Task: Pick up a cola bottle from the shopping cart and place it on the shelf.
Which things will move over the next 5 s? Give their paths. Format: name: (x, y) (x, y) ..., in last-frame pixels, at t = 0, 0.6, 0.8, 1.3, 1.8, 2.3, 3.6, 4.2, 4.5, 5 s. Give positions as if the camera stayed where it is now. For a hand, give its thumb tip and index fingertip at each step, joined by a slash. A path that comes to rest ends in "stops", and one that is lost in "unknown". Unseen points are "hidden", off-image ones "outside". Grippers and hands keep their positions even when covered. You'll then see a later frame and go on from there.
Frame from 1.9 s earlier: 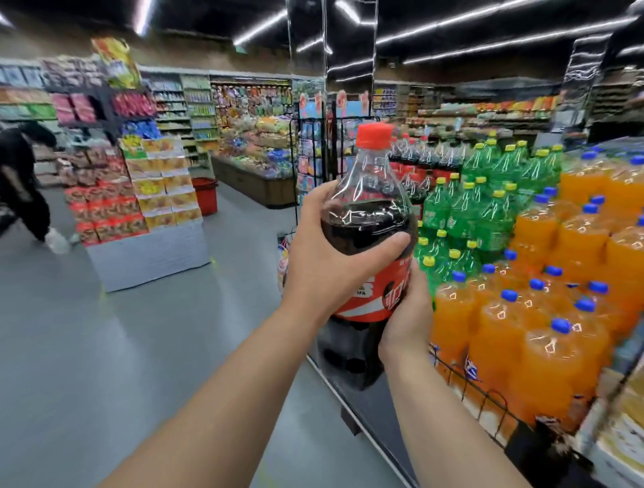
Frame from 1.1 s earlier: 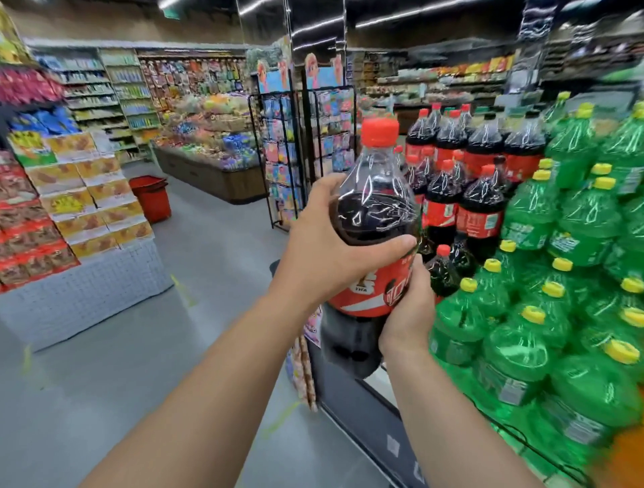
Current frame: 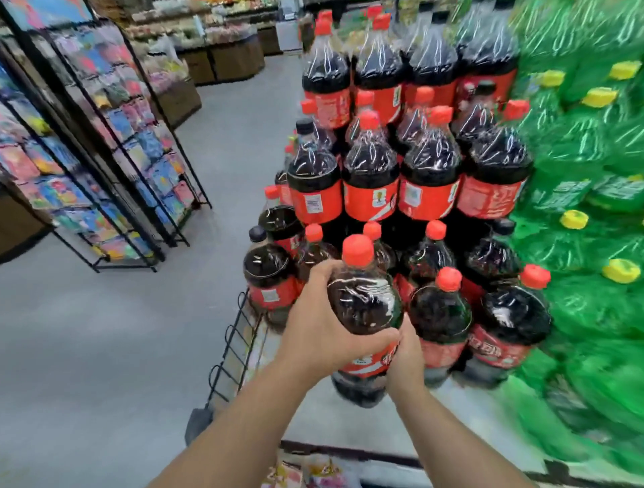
cola bottle with red cap: (362, 322) (376, 325) (375, 321) (374, 321) (362, 311) (362, 311) hidden hidden hidden hidden
left hand: (397, 337)/(362, 266) (395, 343)/(371, 281) (394, 337)/(369, 281) (391, 327)/(364, 282) (422, 306)/(413, 315) outside unknown
right hand: (395, 307)/(369, 303) (404, 333)/(377, 328) (400, 334)/(380, 321) (397, 331)/(385, 324) (460, 339)/(450, 355) outside unknown

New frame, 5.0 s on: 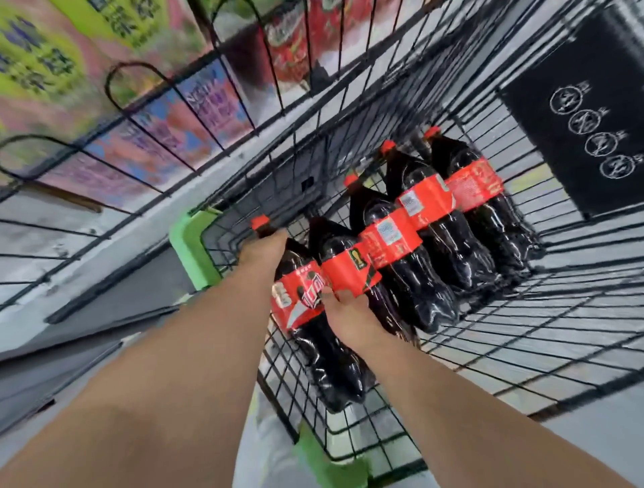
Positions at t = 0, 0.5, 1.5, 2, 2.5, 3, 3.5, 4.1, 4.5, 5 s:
cola bottle with red cap: (306, 310) (324, 310) hidden hidden hidden hidden hidden hidden hidden hidden
left hand: (285, 229)/(271, 245) (326, 246)/(308, 237) unknown
right hand: (342, 304)/(349, 285) (354, 271)/(326, 289) unknown

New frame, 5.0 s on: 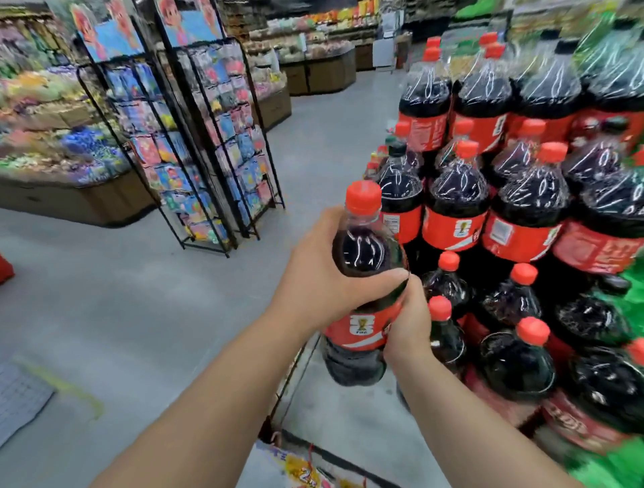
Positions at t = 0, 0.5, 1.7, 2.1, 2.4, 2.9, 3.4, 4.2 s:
cola bottle with red cap: (362, 290) (354, 307) (371, 339) (365, 338) (365, 338) (365, 338) hidden hidden
left hand: (406, 280)/(374, 223) (364, 296)/(355, 252) (379, 323)/(374, 293) (375, 307)/(354, 268) (447, 350)/(423, 361) outside unknown
right hand: (395, 268)/(371, 263) (386, 296)/(362, 287) (389, 358)/(377, 346) (397, 366)/(394, 367) (478, 417)/(466, 436) unknown

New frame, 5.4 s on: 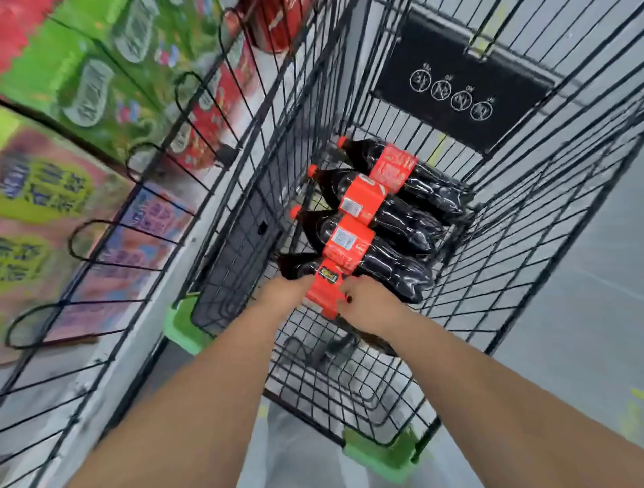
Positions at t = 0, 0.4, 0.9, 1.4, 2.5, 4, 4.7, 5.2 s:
cola bottle with black cap: (332, 297) (337, 297) (338, 293) (350, 199) hidden hidden hidden hidden
left hand: (311, 275)/(293, 290) (323, 254)/(294, 274) (331, 257)/(298, 252) (360, 109)/(271, 89) unknown
right hand: (339, 298)/(341, 297) (347, 279)/(358, 276) (353, 260)/(342, 270) (383, 125)/(342, 166) unknown

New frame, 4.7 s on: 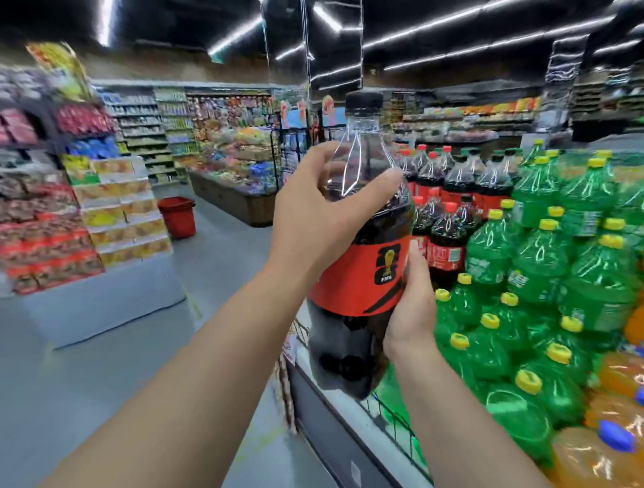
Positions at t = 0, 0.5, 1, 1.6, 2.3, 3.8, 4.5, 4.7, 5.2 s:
cola bottle with black cap: (359, 257) (280, 214) (283, 192) (278, 199) (292, 233) (303, 256) (299, 257) (299, 257) hidden
left hand: (396, 176)/(361, 153) (292, 170)/(275, 157) (290, 165)/(288, 156) (284, 178)/(281, 170) (289, 213)/(296, 211) (304, 247)/(312, 239) (304, 251)/(298, 255) (307, 276)/(304, 279) (380, 430)/(367, 426)
right hand: (400, 241)/(369, 235) (310, 209)/(295, 203) (304, 193)/(291, 190) (294, 200)/(296, 213) (307, 244)/(305, 249) (307, 265)/(306, 264) (308, 267)/(302, 263) (306, 283)/(301, 285) (362, 453)/(364, 459)

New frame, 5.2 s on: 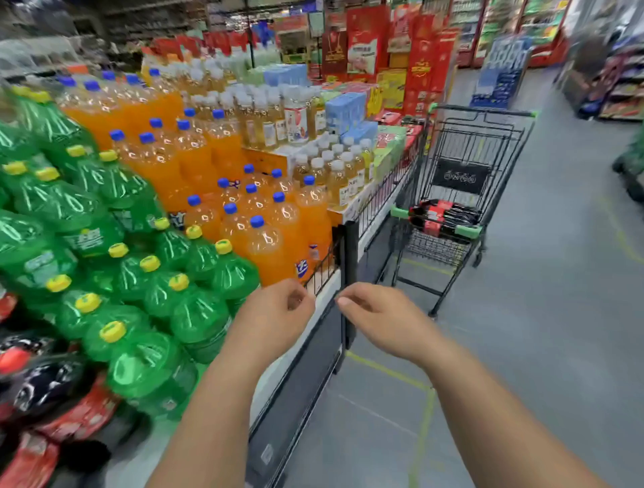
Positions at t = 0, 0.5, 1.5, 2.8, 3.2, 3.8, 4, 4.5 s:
cola bottle with red cap: (443, 225) (443, 225) (443, 225) (441, 225) (440, 225) (443, 188) (447, 158) (455, 82)
left hand: (311, 294)/(310, 306) (410, 193)/(406, 201) (458, 150)/(453, 158) (430, 207)/(418, 224) (433, 206)/(417, 224) (441, 176)/(422, 182) (448, 145)/(427, 149) (457, 74)/(429, 67)
right hand: (338, 296)/(334, 305) (438, 201)/(430, 207) (478, 145)/(477, 155) (451, 219)/(448, 222) (449, 221)/(445, 218) (445, 182)/(441, 190) (450, 156)/(446, 163) (452, 84)/(443, 91)

